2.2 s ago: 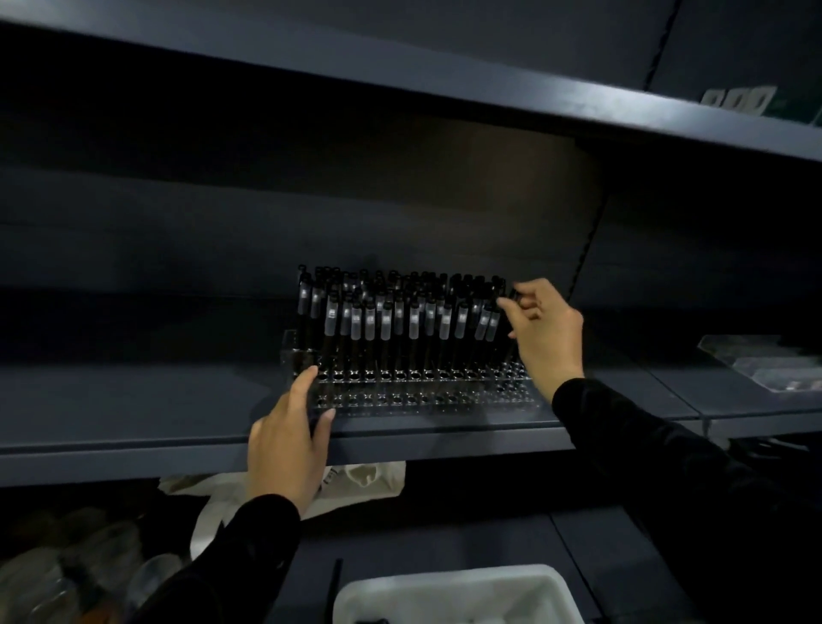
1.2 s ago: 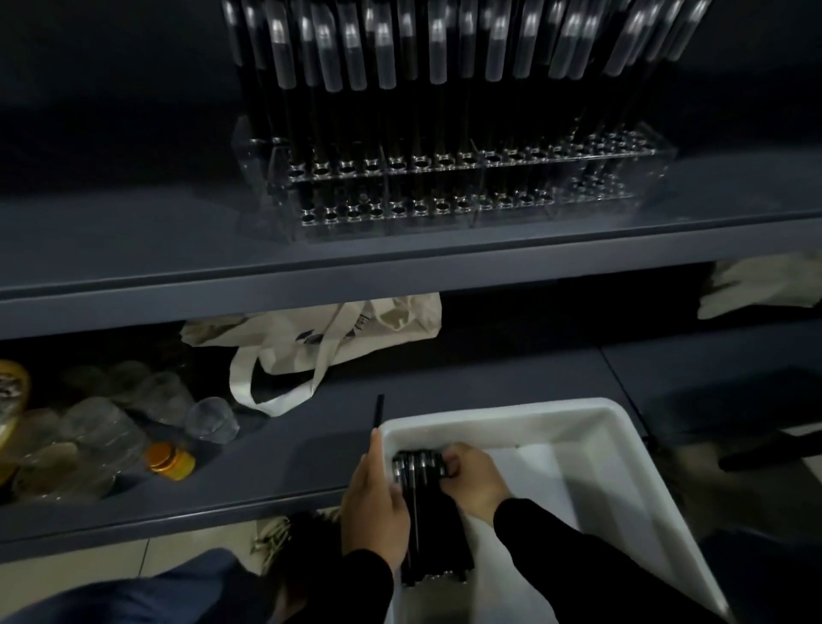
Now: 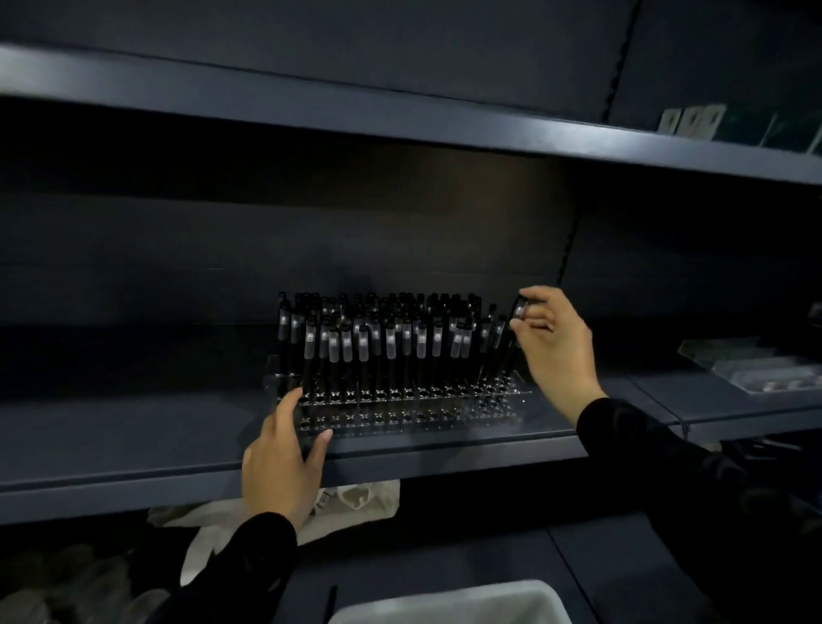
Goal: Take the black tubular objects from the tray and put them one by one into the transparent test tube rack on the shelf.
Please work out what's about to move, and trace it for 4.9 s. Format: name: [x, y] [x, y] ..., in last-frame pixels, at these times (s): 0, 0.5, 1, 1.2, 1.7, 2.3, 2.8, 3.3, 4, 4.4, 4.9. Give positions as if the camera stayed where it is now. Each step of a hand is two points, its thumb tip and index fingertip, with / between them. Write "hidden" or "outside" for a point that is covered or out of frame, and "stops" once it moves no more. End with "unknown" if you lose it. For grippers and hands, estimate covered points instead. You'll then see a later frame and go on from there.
black pen with clear cap: hidden hidden outside outside outside [527, 333] [513, 354] hidden hidden hidden hidden
black pen with clear cap: hidden hidden hidden hidden hidden hidden hidden outside outside [530, 417] [530, 326]
left hand: [327, 427]/[295, 386] [329, 429]/[288, 377] outside/[322, 587] outside/[318, 600] outside/[327, 563] [330, 430]/[296, 385] [324, 457]/[293, 415] outside/[313, 616] outside/[305, 616] [299, 484]/[271, 449] [310, 428]/[282, 387]
right hand: [512, 321]/[516, 294] [503, 359]/[491, 315] outside outside outside/[413, 614] [528, 314]/[539, 280] [516, 369]/[522, 326] outside outside [529, 392]/[548, 360] [534, 303]/[547, 283]

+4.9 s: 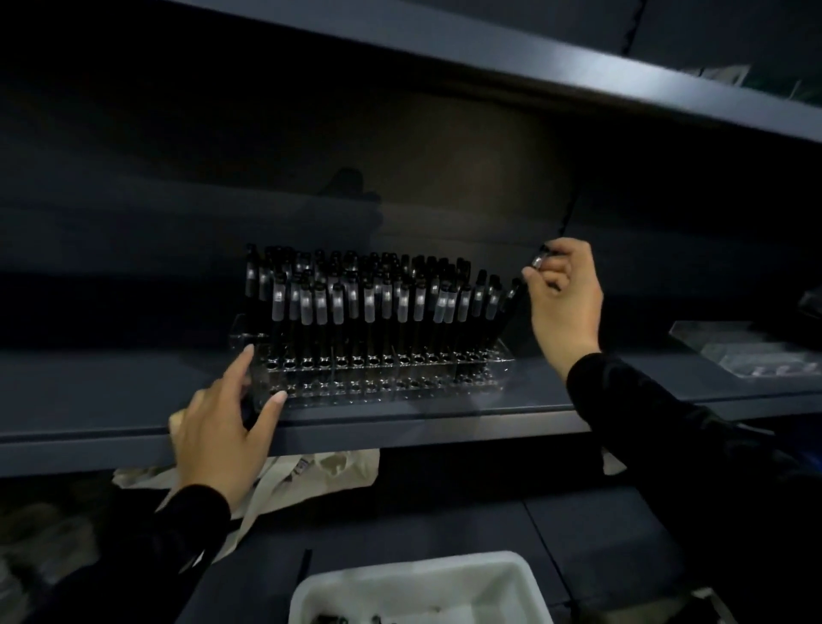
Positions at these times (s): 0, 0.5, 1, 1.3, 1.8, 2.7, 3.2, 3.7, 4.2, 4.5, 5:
black pen with clear cap: [521, 295] [501, 327] [501, 327] [501, 327] [501, 327] hidden hidden hidden hidden hidden hidden
black pen with clear cap: hidden hidden outside outside outside [527, 312] [509, 336] stops
black pen with clear cap: hidden hidden hidden hidden hidden hidden outside outside outside [432, 523] [523, 302]
left hand: [277, 393]/[248, 348] [284, 465]/[268, 417] outside/[297, 567] outside/[292, 571] [304, 596]/[292, 525] [278, 401]/[258, 355] [284, 435]/[248, 386] outside/[281, 593] outside/[273, 590] [293, 535]/[278, 480] [288, 389]/[255, 346]
right hand: [527, 269]/[543, 247] [523, 340]/[537, 295] [451, 545]/[442, 536] outside [383, 617]/[387, 615] [538, 294]/[540, 256] [515, 354]/[531, 304] outside/[413, 620] outside [428, 493]/[434, 475] [532, 267]/[547, 244]

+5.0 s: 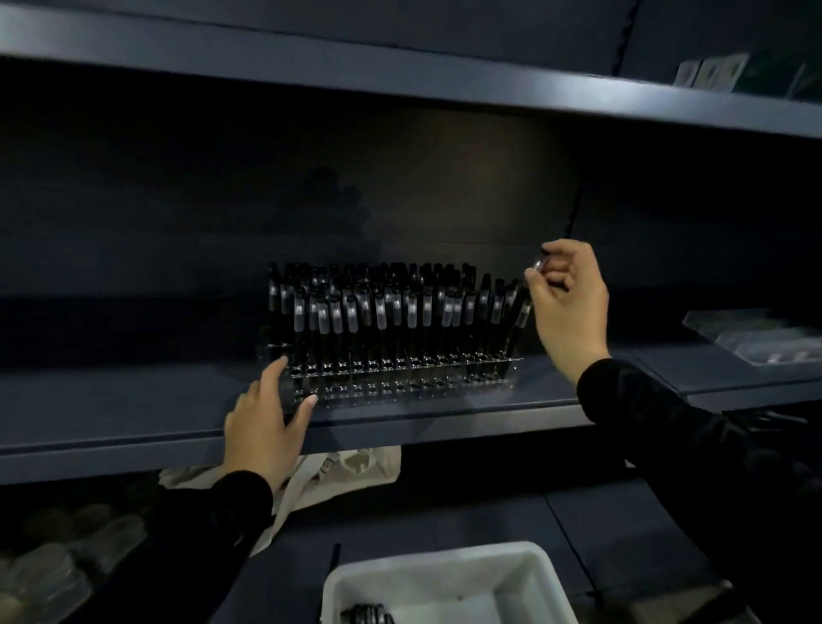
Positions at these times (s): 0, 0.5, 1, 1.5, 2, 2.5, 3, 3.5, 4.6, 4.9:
black pen with clear cap: [527, 302] [509, 301] [515, 332] stops
black pen with clear cap: outside outside outside outside outside [487, 342] [493, 305] [489, 313] hidden hidden
left hand: [311, 393]/[280, 355] [311, 397]/[281, 357] [306, 421]/[270, 379] outside/[313, 581] [339, 623]/[307, 576] [302, 410]/[270, 371] [314, 395]/[289, 354] [313, 396]/[286, 354] outside/[312, 577] [338, 608]/[310, 556]
right hand: [530, 271]/[543, 249] [513, 276]/[520, 254] [505, 319]/[501, 301] outside/[410, 612] [399, 623]/[392, 616] [496, 310]/[501, 275] [500, 283]/[501, 255] [500, 291]/[495, 261] outside [391, 606]/[390, 594]

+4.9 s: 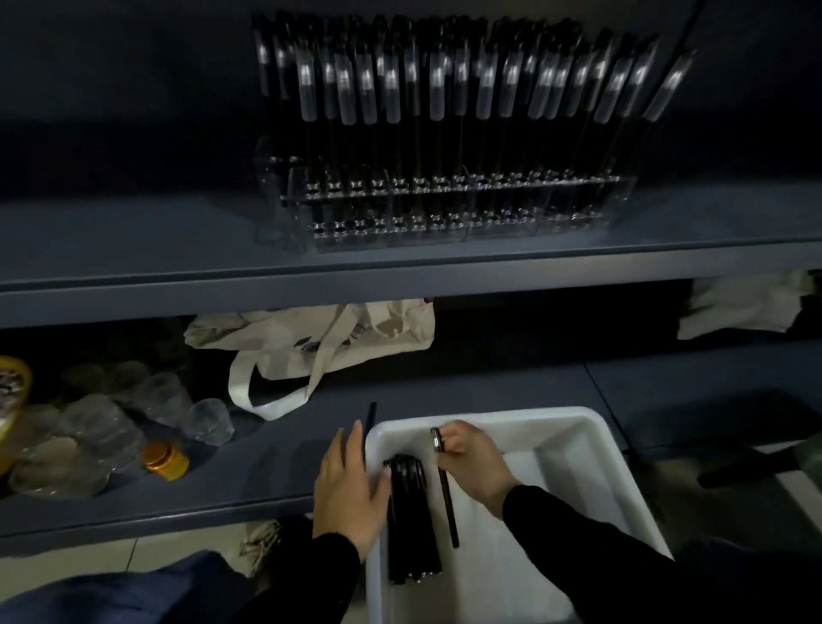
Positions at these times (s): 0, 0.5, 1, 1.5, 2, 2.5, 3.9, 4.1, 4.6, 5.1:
black pen with clear cap: [446, 488] [655, 99] [640, 62] [625, 67] hidden hidden hidden hidden hidden hidden
black pen with clear cap: hidden hidden hidden hidden hidden [426, 513] [615, 48] [587, 90] hidden hidden
left hand: [384, 459]/[351, 413] [323, 241]/[283, 182] [329, 230]/[303, 175] [327, 228]/[303, 175] [342, 357]/[310, 298] [379, 465]/[366, 440] [341, 244]/[300, 178] [343, 243]/[298, 182] [392, 412]/[359, 353] [381, 482]/[359, 425]
right hand: [437, 459]/[437, 449] [670, 46]/outside [648, 15]/outside [641, 16]/outside [574, 220]/[562, 206] [408, 484]/[412, 476] outside [609, 35]/outside [552, 287]/[549, 255] [407, 490]/[417, 483]

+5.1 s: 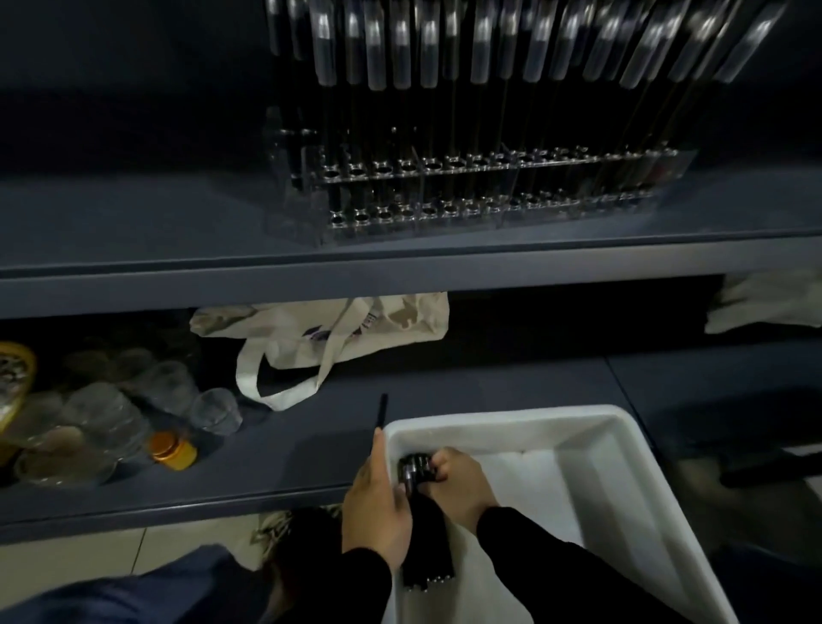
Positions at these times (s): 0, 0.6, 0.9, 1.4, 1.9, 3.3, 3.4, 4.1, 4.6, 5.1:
black pen with clear cap: [439, 515] [461, 506] [522, 459] [725, 19] outside hidden hidden hidden hidden hidden
black pen with clear cap: hidden hidden [471, 514] hidden hidden [499, 523] [503, 499] outside outside hidden
left hand: [396, 482]/[372, 422] [406, 462]/[373, 409] [398, 409]/[379, 352] [355, 208]/[315, 141] [350, 207]/[310, 139] [400, 459]/[373, 417] [398, 454]/[382, 422] [362, 203]/[320, 129] [358, 204]/[320, 128] [339, 236]/[292, 156]
right hand: [422, 489]/[433, 482] [448, 483]/[439, 457] [502, 430]/[486, 381] outside outside [491, 476]/[493, 471] [494, 454]/[495, 443] outside outside [604, 48]/outside

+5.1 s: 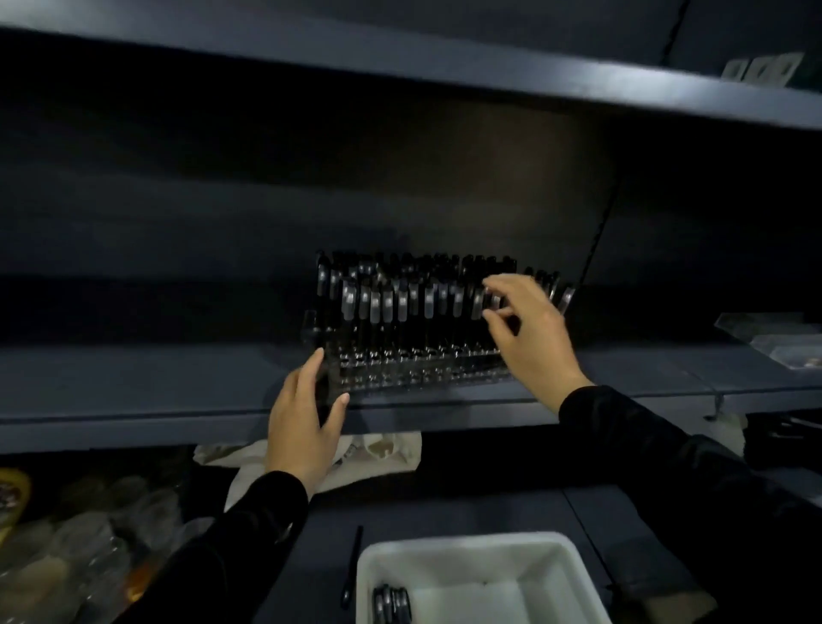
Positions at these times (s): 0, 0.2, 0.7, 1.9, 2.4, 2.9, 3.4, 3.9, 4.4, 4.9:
black pen with clear cap: hidden hidden outside [462, 329] [459, 327] [459, 327] [459, 327] [459, 327] [459, 327] hidden
black pen with clear cap: hidden hidden hidden hidden hidden outside outside outside [457, 522] [461, 282]
left hand: [343, 395]/[320, 348] [366, 517]/[352, 466] [367, 602]/[350, 560] [356, 384]/[333, 334] [372, 555]/[355, 505] [365, 604]/[350, 569] [364, 611]/[346, 584] [365, 612]/[353, 594] [357, 518]/[343, 472] [344, 392]/[324, 352]
right hand: [486, 312]/[479, 283] [468, 448]/[462, 436] outside/[391, 619] [457, 301]/[456, 279] [452, 520]/[449, 502] [417, 610]/[418, 618] outside/[411, 600] [419, 623]/outside [436, 503]/[438, 479] [450, 263]/[460, 227]

